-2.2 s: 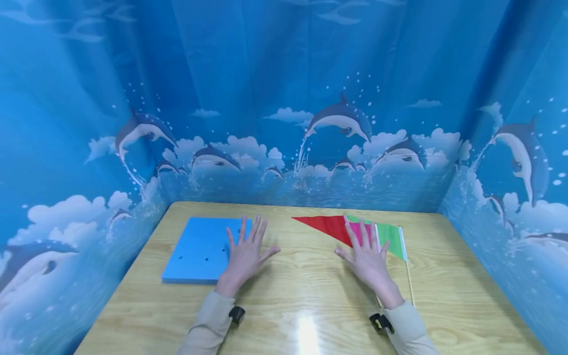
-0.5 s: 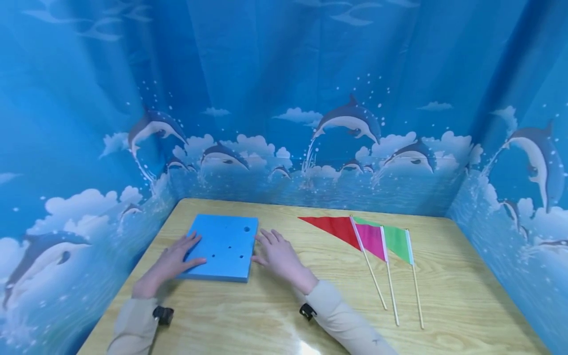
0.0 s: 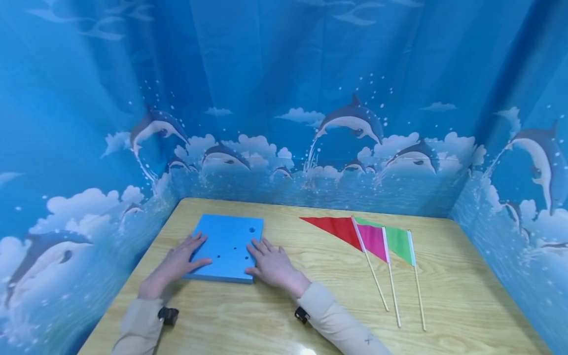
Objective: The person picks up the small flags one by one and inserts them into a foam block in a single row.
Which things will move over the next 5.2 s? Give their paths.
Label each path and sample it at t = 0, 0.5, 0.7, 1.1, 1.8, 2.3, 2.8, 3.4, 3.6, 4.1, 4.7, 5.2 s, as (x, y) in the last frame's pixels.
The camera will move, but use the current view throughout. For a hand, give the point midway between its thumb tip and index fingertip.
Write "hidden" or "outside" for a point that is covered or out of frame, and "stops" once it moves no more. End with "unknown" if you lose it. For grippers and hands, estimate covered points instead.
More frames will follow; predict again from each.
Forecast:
blue foam block: (224, 247) (231, 247) (234, 247) (240, 248) (254, 249) (264, 250) (276, 253) (292, 255) (298, 257) (309, 262) stops

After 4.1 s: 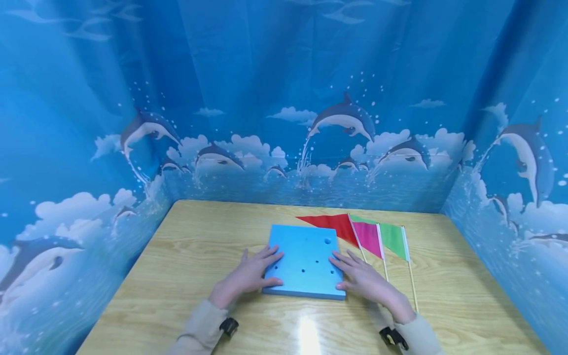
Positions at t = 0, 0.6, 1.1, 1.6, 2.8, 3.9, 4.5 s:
red flag on a stick: (343, 226) (343, 226) (343, 226) (344, 226) (350, 208) (298, 186) (279, 195)
right hand: (333, 273) (338, 263) (368, 245) (363, 259) (360, 239) (299, 220) (279, 226)

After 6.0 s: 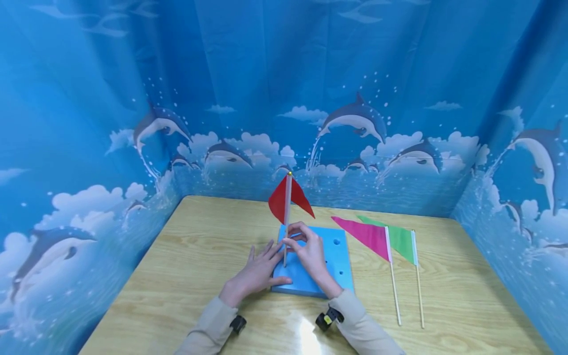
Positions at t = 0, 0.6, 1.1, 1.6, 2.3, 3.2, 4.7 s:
pink flag on a stick: (376, 240) (376, 240) (376, 240) (376, 240) (376, 240) (376, 240) (376, 209)
right hand: (283, 234) (283, 236) (296, 237) (344, 230) (392, 246) (394, 271) (380, 236)

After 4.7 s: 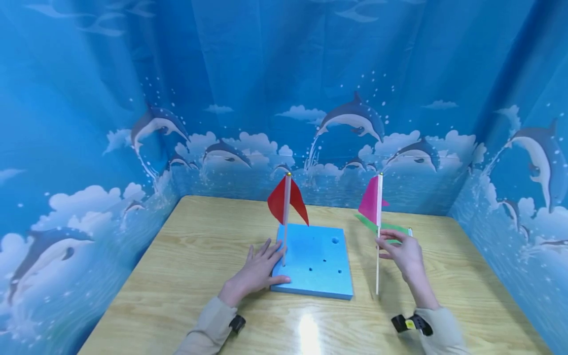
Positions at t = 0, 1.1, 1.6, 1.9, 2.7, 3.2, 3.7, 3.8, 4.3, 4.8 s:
pink flag on a stick: (374, 208) (321, 196) (309, 205) (313, 206) stops
right hand: (378, 235) (317, 227) (311, 235) (311, 237) (311, 235) (312, 236) (315, 236) (319, 235) (371, 229) (407, 242)

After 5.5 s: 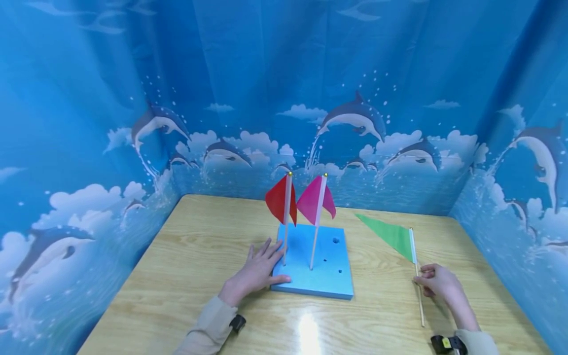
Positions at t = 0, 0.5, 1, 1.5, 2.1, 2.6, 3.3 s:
green flag on a stick: (401, 241) (399, 240) (397, 226) (391, 210) (365, 192) (351, 193) (345, 204)
right hand: (420, 274) (421, 281) (413, 265) (395, 247) (365, 233) (347, 234) (344, 245)

